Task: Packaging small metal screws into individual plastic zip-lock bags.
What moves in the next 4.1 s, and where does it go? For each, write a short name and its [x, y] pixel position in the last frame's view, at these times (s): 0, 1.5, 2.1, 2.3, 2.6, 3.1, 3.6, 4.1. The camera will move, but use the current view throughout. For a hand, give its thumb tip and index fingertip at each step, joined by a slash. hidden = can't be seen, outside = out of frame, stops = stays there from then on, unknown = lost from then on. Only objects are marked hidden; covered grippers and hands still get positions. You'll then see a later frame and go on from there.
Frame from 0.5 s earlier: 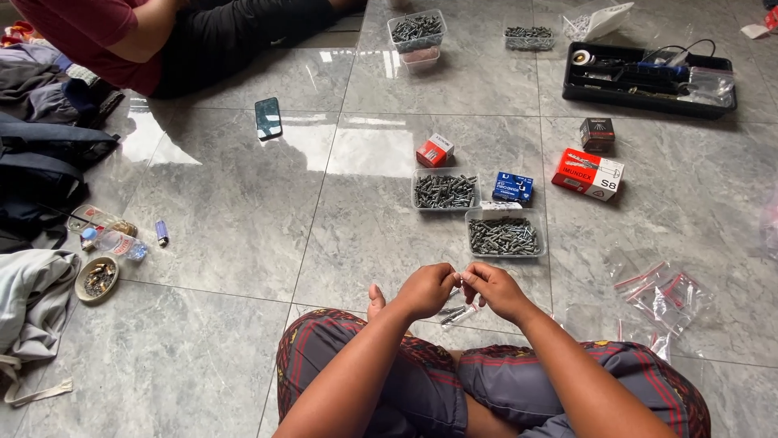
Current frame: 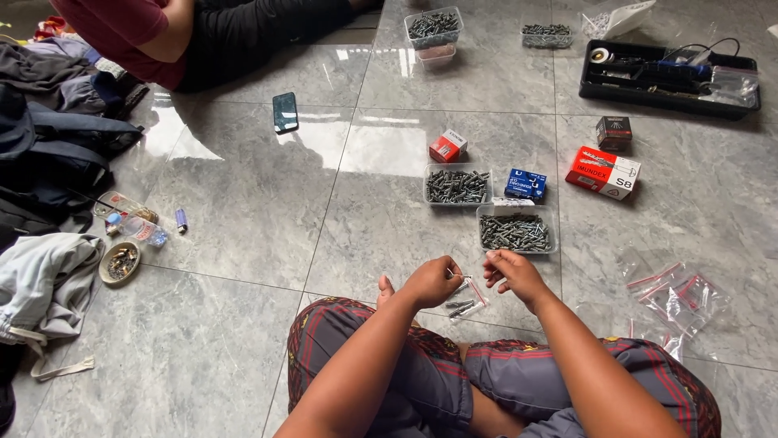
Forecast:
small metal screw: [458, 275] [467, 272] [469, 272] [469, 272] [477, 279] hidden hidden hidden
right hand: [489, 253]/[486, 266] [483, 260]/[483, 265] [475, 268]/[474, 279] stops

